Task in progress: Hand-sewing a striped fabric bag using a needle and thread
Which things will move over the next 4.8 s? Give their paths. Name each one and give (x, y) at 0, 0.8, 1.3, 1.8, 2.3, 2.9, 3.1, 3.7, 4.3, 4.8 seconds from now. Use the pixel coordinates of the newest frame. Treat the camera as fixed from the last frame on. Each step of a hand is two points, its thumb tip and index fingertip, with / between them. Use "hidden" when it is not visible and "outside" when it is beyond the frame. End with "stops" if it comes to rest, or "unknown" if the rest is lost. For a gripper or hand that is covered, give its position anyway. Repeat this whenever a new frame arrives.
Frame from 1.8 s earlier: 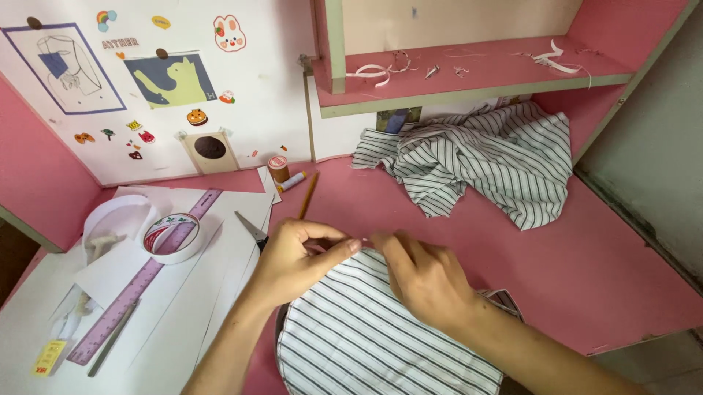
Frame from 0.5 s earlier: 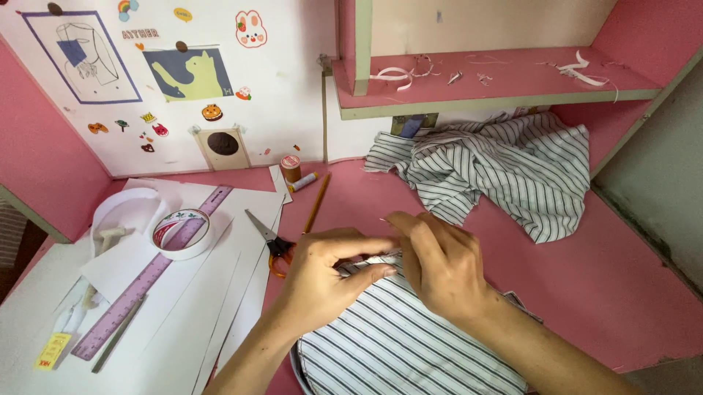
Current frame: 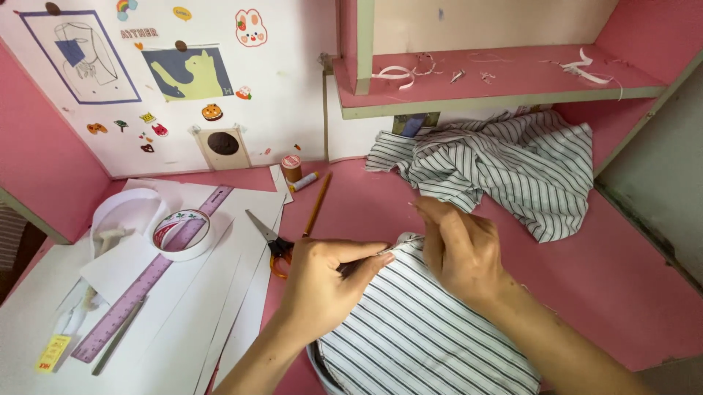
striped fabric bag: (415, 329) (432, 329) (432, 329) (436, 327) (433, 326) (432, 320) (434, 318) (423, 318) (426, 334) (414, 336)
sewing needle with thread: (412, 204) (398, 253) (396, 251) (397, 249) (394, 250) (397, 245) (393, 243) (381, 242) (380, 243) (370, 216)
left hand: (392, 257)/(394, 248) (389, 255)/(388, 245) (388, 252)/(386, 245) (388, 252)/(391, 248) (383, 249)/(388, 251) (387, 245)/(384, 247) (381, 241)/(380, 243) (368, 239)/(370, 242) (367, 244)/(375, 245) (360, 243)/(365, 243)
right hand: (429, 208)/(422, 203) (417, 263)/(401, 261) (417, 261)/(399, 257) (416, 258)/(403, 261) (408, 253)/(401, 265) (402, 254)/(390, 266) (400, 252)/(390, 272) (391, 253)/(374, 263) (394, 221)/(390, 213) (375, 204)/(369, 215)

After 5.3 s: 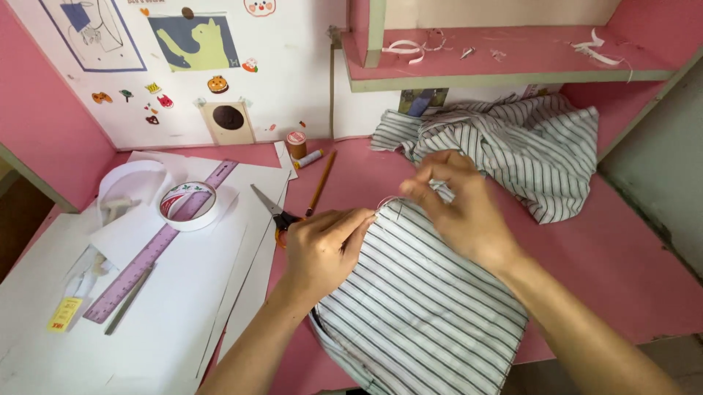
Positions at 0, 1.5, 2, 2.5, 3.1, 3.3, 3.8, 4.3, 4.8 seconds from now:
striped fabric bag: (417, 298) (406, 289) (390, 273) (376, 257) (377, 255) (377, 256) (386, 266) (427, 306) (420, 303)
sewing needle with thread: (402, 193) (395, 268) (459, 314) (513, 334) (532, 299) (536, 295) (576, 234) (406, 222) (383, 227)
orange-handled scissors: (282, 219) (282, 219) (271, 199) hidden hidden hidden hidden (292, 214) (292, 214)
left hand: (365, 215)/(372, 214) (348, 203)/(351, 206) (326, 191)/(328, 189) (307, 185)/(309, 180) (306, 185)/(310, 182) (307, 185)/(311, 184) (323, 188)/(326, 187) (372, 218)/(379, 214) (368, 217)/(373, 214)
right hand: (403, 186)/(411, 189) (398, 275)/(389, 269) (458, 319)/(423, 276) (520, 340)/(514, 350) (544, 308)/(525, 303) (549, 305)/(531, 299) (606, 230)/(602, 229) (407, 223)/(403, 223) (399, 236)/(376, 235)

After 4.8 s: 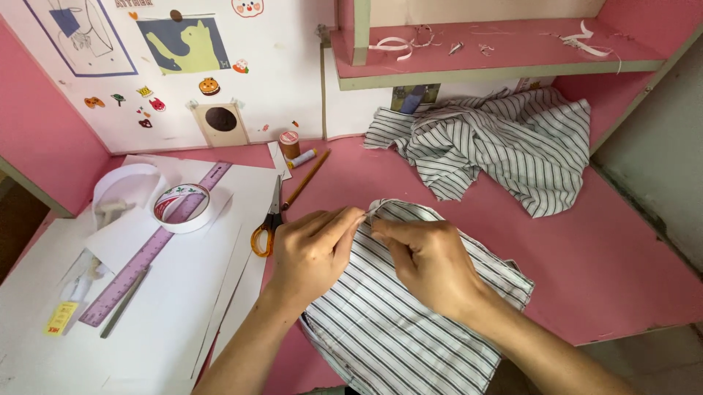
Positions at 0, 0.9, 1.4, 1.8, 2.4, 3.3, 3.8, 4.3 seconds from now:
striped fabric bag: (409, 298) (408, 292) (402, 292) (402, 286) (412, 283) (412, 286) stops
sewing needle with thread: (371, 224) (655, 93) (414, 188) (365, 200) (364, 220) (368, 227) (373, 227) (374, 231)
left hand: (356, 214)/(361, 211) (345, 206)/(346, 204) (346, 222)/(344, 218) (348, 214)/(349, 200) (353, 226)/(346, 210) (355, 230)/(351, 222) (357, 232)/(357, 227) (364, 231)/(362, 220)
right hand: (388, 232)/(364, 232) (674, 93)/(655, 35) (410, 188)/(379, 179) (380, 203)/(367, 201) (377, 231)/(359, 225) (382, 237)/(365, 236) (378, 236)/(375, 234) (379, 236)/(375, 237)

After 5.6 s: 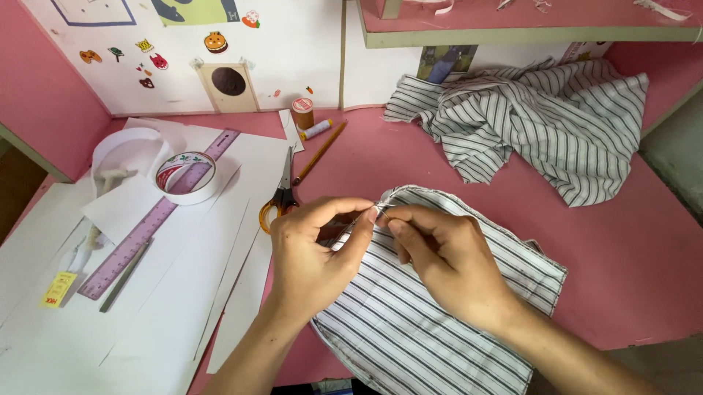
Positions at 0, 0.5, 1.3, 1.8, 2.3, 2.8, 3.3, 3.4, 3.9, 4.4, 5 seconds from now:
sewing needle with thread: (383, 218) (386, 215) (382, 208) (381, 205) (377, 199) (396, 140) (419, 113) (451, 91) (407, 211) (409, 222) (431, 251)
left hand: (372, 212)/(373, 207) (375, 212)/(374, 207) (371, 217)/(380, 211) (368, 213)/(380, 212) (370, 210)/(379, 210) (366, 209)/(377, 210) (359, 213)/(374, 212) (360, 212)/(374, 209) (354, 204)/(367, 211) (356, 202)/(364, 218) (362, 205)/(366, 206)
right hand: (395, 224)/(377, 224) (397, 221)/(376, 223) (399, 211)/(394, 233) (389, 211)/(373, 225) (379, 192)/(374, 194) (399, 145)/(393, 149) (443, 159)/(409, 134) (445, 97)/(436, 103) (423, 214)/(403, 211) (422, 228)/(425, 234) (430, 248)/(435, 251)

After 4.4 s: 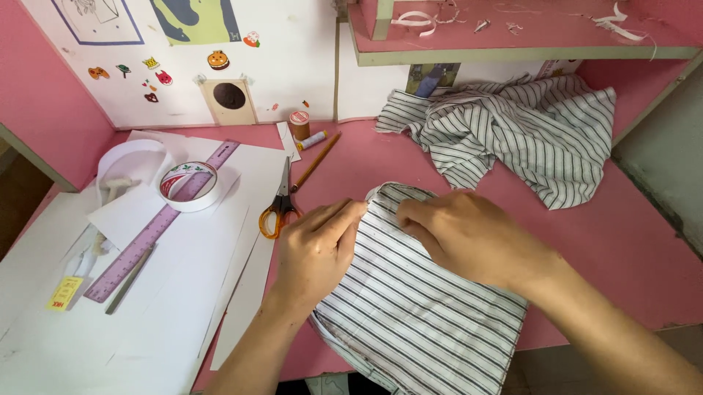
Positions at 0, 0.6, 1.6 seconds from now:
sewing needle with thread: (399, 222) (416, 240) (525, 248)
left hand: (351, 204)/(359, 218) (356, 206)/(360, 207) (342, 195)/(347, 201)
right hand: (411, 227)/(414, 232) (415, 238)/(419, 240) (527, 255)/(541, 212)

